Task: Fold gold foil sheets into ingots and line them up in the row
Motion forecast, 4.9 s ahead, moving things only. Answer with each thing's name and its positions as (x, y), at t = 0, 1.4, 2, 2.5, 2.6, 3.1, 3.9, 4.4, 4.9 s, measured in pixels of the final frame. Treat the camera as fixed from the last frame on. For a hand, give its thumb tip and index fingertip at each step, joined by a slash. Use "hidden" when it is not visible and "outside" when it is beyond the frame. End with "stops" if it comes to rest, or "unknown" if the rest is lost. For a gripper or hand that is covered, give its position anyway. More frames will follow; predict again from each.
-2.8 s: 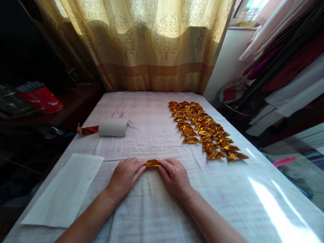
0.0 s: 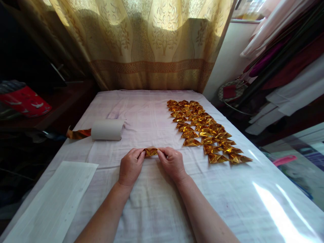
folded gold foil ingot: (151, 152) (152, 152) (166, 154) (200, 152) (199, 152) (197, 152) (201, 157) stops
gold foil sheet with white back: (107, 130) (107, 130) (107, 130) (107, 130) (107, 130) (107, 130) (107, 130) (108, 129) (120, 135)
left hand: (143, 151)/(146, 151) (144, 151)/(147, 151) (151, 154)/(150, 155) (148, 152)/(148, 156) (148, 152)/(148, 156) (147, 152)/(148, 156) (136, 145)/(137, 143) (114, 133)/(103, 124) (121, 144)/(123, 136)
right hand: (158, 151)/(155, 152) (160, 150)/(156, 151) (176, 149)/(174, 151) (207, 151)/(205, 152) (207, 151)/(205, 151) (205, 150)/(204, 151) (183, 151)/(184, 159) (161, 160)/(162, 168) (161, 159)/(161, 165)

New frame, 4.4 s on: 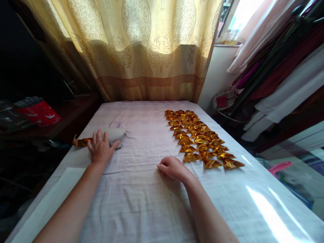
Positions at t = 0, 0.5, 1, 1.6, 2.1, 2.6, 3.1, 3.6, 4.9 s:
gold foil sheet with white back: (111, 137) (122, 143) (141, 162) (132, 153) (140, 161) (146, 160) (146, 153) (146, 170) (144, 182)
left hand: (117, 141)/(107, 133) (123, 151)/(125, 143) (141, 178)/(140, 158) (143, 167)/(144, 157) (141, 164)/(145, 158) (140, 164)/(144, 159) (134, 153)/(137, 150) (134, 165)/(142, 164) (137, 176)/(139, 171)
right hand: (160, 166)/(161, 174) (160, 165)/(159, 170) (161, 171)/(152, 155) (158, 161)/(154, 158) (156, 167)/(151, 147) (154, 159)/(148, 158) (159, 157)/(153, 158) (156, 179)/(150, 184) (151, 172)/(151, 171)

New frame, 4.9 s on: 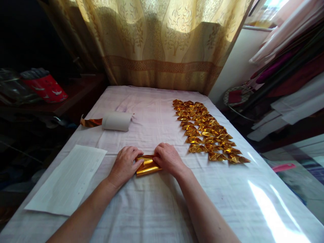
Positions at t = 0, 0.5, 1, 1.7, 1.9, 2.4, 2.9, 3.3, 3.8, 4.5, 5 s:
gold foil sheet with white back: (148, 165) (148, 162) (149, 160) (150, 160) stops
left hand: (141, 160)/(143, 155) (142, 155)/(141, 158) (142, 153)/(141, 156) (143, 152)/(143, 155) (145, 152)/(143, 155) (145, 152)/(144, 154) (144, 151)/(144, 151) (145, 153)/(145, 155) (149, 159)/(145, 158) (147, 162)/(147, 155) (146, 162)/(147, 155)
right hand: (155, 157)/(155, 157) (156, 155)/(153, 150) (159, 152)/(157, 155) (161, 153)/(159, 158) (162, 153)/(160, 158) (161, 151)/(160, 154) (161, 151)/(160, 154) (160, 150)/(159, 152) (158, 152)/(158, 155) (152, 164)/(156, 155) (165, 165)/(158, 153)

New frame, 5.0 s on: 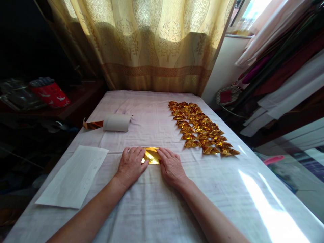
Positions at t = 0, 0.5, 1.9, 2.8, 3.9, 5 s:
left hand: (146, 158)/(147, 152) (146, 158)/(146, 152) (138, 162)/(144, 157) (147, 163)/(147, 161) (143, 159)/(143, 160) (142, 157)/(143, 158)
right hand: (163, 160)/(157, 150) (150, 173)/(149, 157) (154, 175)/(154, 158) (154, 163)/(153, 162) (160, 158)/(158, 160) (160, 156)/(162, 158)

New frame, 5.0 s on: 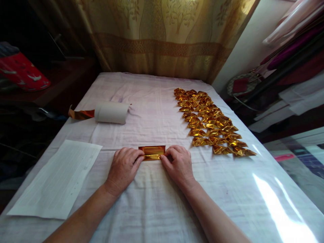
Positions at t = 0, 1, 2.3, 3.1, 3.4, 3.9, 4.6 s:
left hand: (142, 157)/(143, 156) (155, 173)/(158, 162) (142, 175)/(145, 161) (154, 174)/(156, 161) (151, 172)/(153, 160) (142, 159)/(141, 155) (141, 159)/(140, 153)
right hand: (163, 155)/(165, 158) (163, 155)/(163, 156) (147, 170)/(148, 154) (160, 171)/(163, 155) unknown

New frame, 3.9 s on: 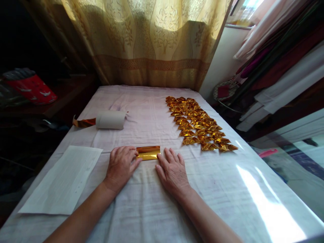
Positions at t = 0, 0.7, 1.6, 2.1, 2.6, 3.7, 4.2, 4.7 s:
gold foil sheet with white back: (148, 153) (148, 155) (148, 159) (149, 166) (149, 160) (155, 159) (152, 159) (152, 159)
left hand: (139, 158)/(138, 155) (138, 159)/(137, 154) (137, 160)/(140, 160) (143, 158)/(141, 147) (139, 156)/(137, 146) (146, 165)/(153, 163) (141, 162)/(145, 162) (145, 170)/(146, 170)
right hand: (157, 165)/(157, 155) (162, 162)/(157, 156) (163, 160)/(158, 157) (164, 159)/(160, 159) (162, 160)/(162, 166) (162, 165)/(159, 154) (155, 167)/(151, 168) (157, 169)/(154, 169)

